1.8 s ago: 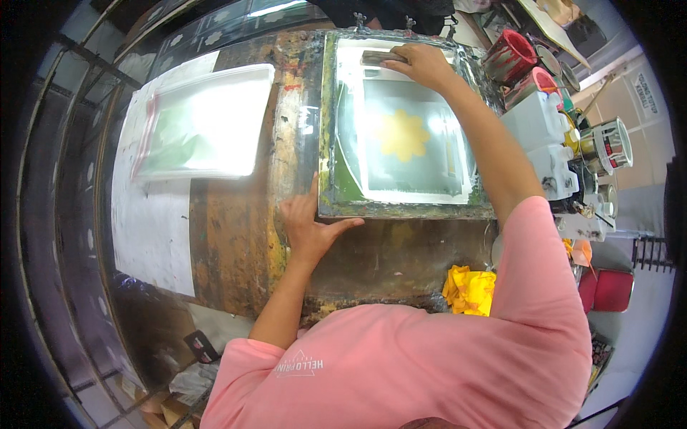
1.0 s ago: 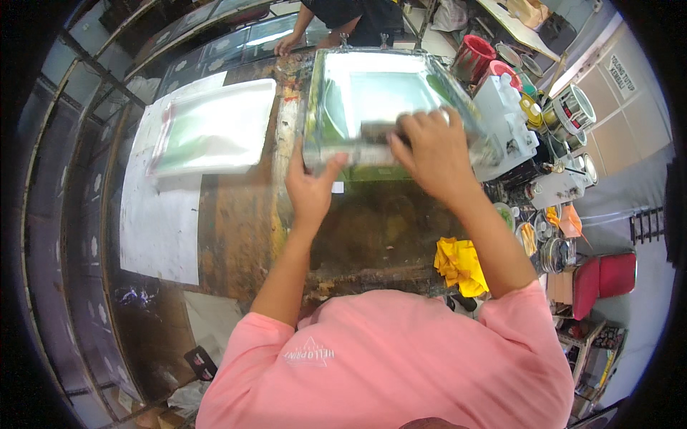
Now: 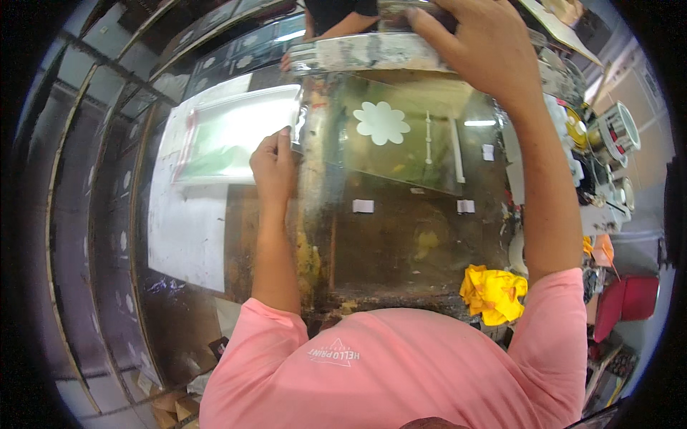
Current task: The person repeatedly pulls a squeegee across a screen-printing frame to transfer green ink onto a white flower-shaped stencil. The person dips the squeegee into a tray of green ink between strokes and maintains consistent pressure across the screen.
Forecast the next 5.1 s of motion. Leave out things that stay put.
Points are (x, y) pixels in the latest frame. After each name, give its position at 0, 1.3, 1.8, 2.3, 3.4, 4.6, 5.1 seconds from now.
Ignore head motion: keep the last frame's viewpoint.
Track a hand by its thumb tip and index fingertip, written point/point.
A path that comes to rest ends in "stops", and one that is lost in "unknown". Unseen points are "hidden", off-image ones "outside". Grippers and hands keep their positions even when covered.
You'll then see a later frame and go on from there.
wooden squeegee: (435, 15) (434, 21) hidden hidden (432, 201) (436, 188) (438, 52)
screen-printing frame: (424, 45) (418, 49) (433, 54) (419, 63) (419, 139) (420, 137) (431, 84)
clear plastic bag: (380, 124) (269, 57) hidden hidden hidden hidden hidden
clear plastic bag: hidden (262, 133) (407, 152) (411, 157) hidden hidden (411, 151)
left hand: (284, 129)/(286, 131) (296, 148)/(295, 145) (463, 223)/(443, 166) (467, 234)/(450, 175) (379, 222)/(345, 186) (379, 212)/(342, 174) (378, 189)/(333, 151)
right hand: (419, 16)/(451, 23) (423, 24)/(457, 33) (415, 14)/(449, 24) (412, 4)/(444, 16) (415, 211)/(421, 193) (418, 194)/(432, 177) (420, 57)/(447, 50)

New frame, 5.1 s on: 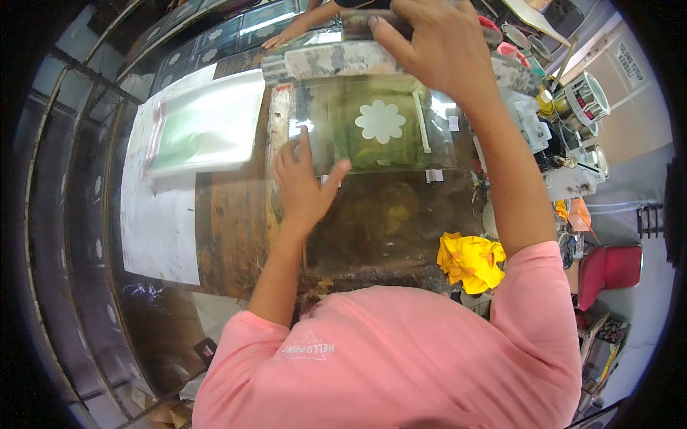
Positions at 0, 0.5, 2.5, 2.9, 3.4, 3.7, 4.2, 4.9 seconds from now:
wooden squeegee: (397, 21) hidden hidden hidden hidden hidden (402, 147) (378, 66)
screen-printing frame: (392, 54) (388, 17) (392, 30) (385, 34) (387, 32) (377, 30) (385, 114) (381, 111)
left hand: (344, 163)/(298, 128) (344, 132)/(315, 110) (422, 197)/(401, 143) (431, 203)/(414, 146) (432, 200)/(417, 145) (421, 181)/(399, 136) (354, 189)/(315, 154) (352, 204)/(308, 158)
right hand: (379, 25)/(406, 20) outside outside outside outside outside (383, 158)/(394, 146) (364, 73)/(374, 65)

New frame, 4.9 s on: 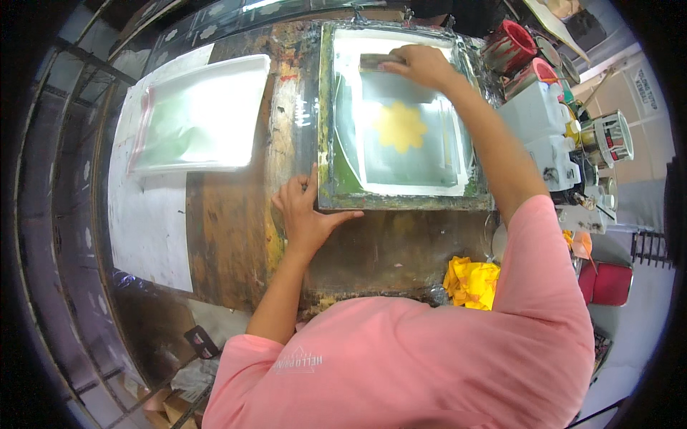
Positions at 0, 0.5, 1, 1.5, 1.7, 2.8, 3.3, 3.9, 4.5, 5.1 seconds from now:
wooden squeegee: (399, 62) (410, 105) (442, 146) hidden hidden outside (464, 3) hidden hidden (449, 114)
screen-printing frame: (401, 120) (401, 120) (419, 109) (438, 32) (436, 25) (415, 15) (434, 28) (433, 28) (420, 33) (420, 89)
clear plastic bag: (404, 138) (404, 138) (404, 138) (404, 138) (403, 133) (226, 37) (226, 37) hidden hidden hidden
clear plastic bag: hidden hidden hidden hidden hidden (195, 116) (229, 112) (388, 134) (394, 138) (399, 132)
left hand: (359, 216)/(314, 163) (361, 214)/(314, 162) (363, 178)/(303, 128) (361, 201)/(316, 163) (367, 169)/(329, 136) (230, 147)/(218, 130) (282, 131)/(277, 129) (445, 215)/(430, 155) (447, 218)/(436, 159) (364, 160)/(327, 114)
right hand: (383, 69)/(393, 60) (390, 116)/(401, 103) (416, 153)/(435, 132) outside/(470, 7) outside outside/(477, 2) outside/(475, 7) outside outside (414, 113)/(437, 70)

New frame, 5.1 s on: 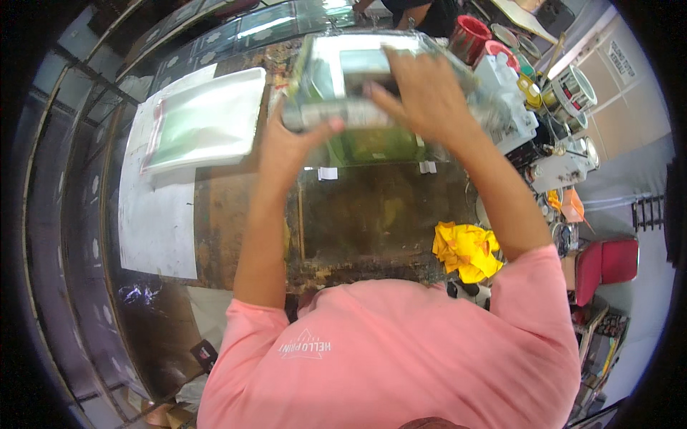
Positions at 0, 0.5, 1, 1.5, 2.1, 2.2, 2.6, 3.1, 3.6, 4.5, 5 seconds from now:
wooden squeegee: (403, 86) (392, 159) (371, 52) (395, 153) (397, 25) (396, 15) outside outside outside hidden hidden
screen-printing frame: (384, 77) (377, 104) (377, 104) (377, 104) (387, 53) (388, 44) (386, 11) (371, 17) (372, 14) (383, 23) (382, 30)
clear plastic bag: (370, 147) (370, 147) (370, 147) (370, 147) (370, 147) (370, 147) (377, 107) (264, 98) (256, 92) hidden hidden
clear plastic bag: hidden hidden hidden hidden hidden hidden hidden hidden hidden (352, 115) (369, 125)
left hand: (341, 131)/(312, 104) (349, 195)/(309, 158) (350, 196)/(306, 153) (347, 190)/(307, 154) (345, 158)/(297, 122) (345, 172)/(302, 138) (336, 122)/(310, 104) (202, 121)/(188, 109) (236, 146)/(225, 134) (403, 181)/(383, 135) (428, 195)/(406, 143)
right hand: (373, 87)/(389, 56) (376, 174)/(380, 155) (357, 63)/(367, 57) (376, 160)/(389, 145) (370, 27)/(394, 20) (371, 13)/(396, 11) outside outside outside outside outside

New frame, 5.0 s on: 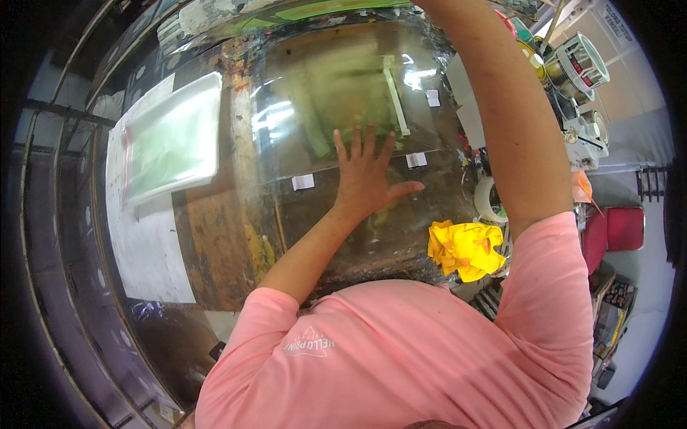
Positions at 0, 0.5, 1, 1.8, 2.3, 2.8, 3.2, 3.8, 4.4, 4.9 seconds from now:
wooden squeegee: hidden hidden (375, 141) (339, 29) (378, 140) (359, 41) outside outside outside outside
screen-printing frame: (333, 9) (327, 9) (348, 101) (347, 92) (347, 92) (355, 54) (337, 1) (336, 1) (345, 1) (339, 4)
clear plastic bag: (343, 118) (342, 118) hidden hidden hidden (335, 130) (339, 111) (208, 116) (98, 169) (98, 169)
left hand: (419, 189)/(390, 132) (405, 168)/(370, 118) (326, 188)/(281, 156) (330, 200)/(277, 159) (326, 193)/(276, 159) (299, 149)/(238, 118) (332, 171)/(288, 140) (180, 153)/(163, 139) (203, 163)/(188, 152) (231, 148)/(229, 144)
right hand: outside outside (350, 155)/(366, 141) (323, 44)/(338, 35) (355, 150)/(370, 132) (321, 52)/(348, 32) outside outside outside outside

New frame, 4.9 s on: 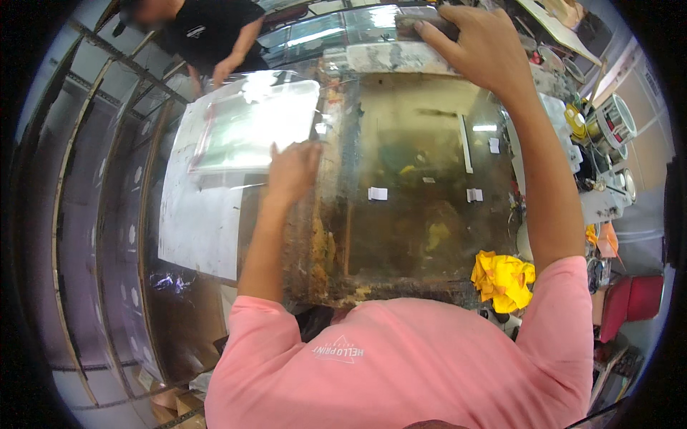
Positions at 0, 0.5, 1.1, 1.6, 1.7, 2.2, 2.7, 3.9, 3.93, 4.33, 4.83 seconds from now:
wooden squeegee: (449, 26) (433, 35) (446, 89) (452, 128) (450, 159) (439, 156) (429, 85) (447, 33) (447, 32) (442, 23) (444, 26)
screen-printing frame: (435, 51) (439, 57) (429, 56) (433, 112) (433, 125) (430, 133) (430, 133) (433, 62) (432, 58) (429, 51) (432, 52)
clear plastic bag: (279, 124) (422, 144) (423, 147) (420, 181) (420, 181) (420, 181) (420, 181) (420, 181) (423, 141) (391, 120) (254, 137)
left hand: (319, 148)/(315, 146) (466, 215)/(450, 164) (470, 223)/(456, 173) (392, 165)/(363, 136) (399, 193)/(366, 160) (393, 218)/(361, 175) (396, 216)/(357, 169) (403, 207)/(365, 171) (406, 205)/(369, 170) (331, 138)/(316, 123) (196, 170)/(180, 164)
right hand: (423, 27)/(448, 18) (420, 22)/(448, 26) (419, 15)/(449, 19) (427, 137)/(440, 121) (429, 166)/(440, 154) (422, 167)/(427, 151) (415, 90)/(421, 82) (426, 36)/(449, 27) (424, 31)/(447, 21) (424, 20)/(447, 9) (432, 28)/(451, 20)

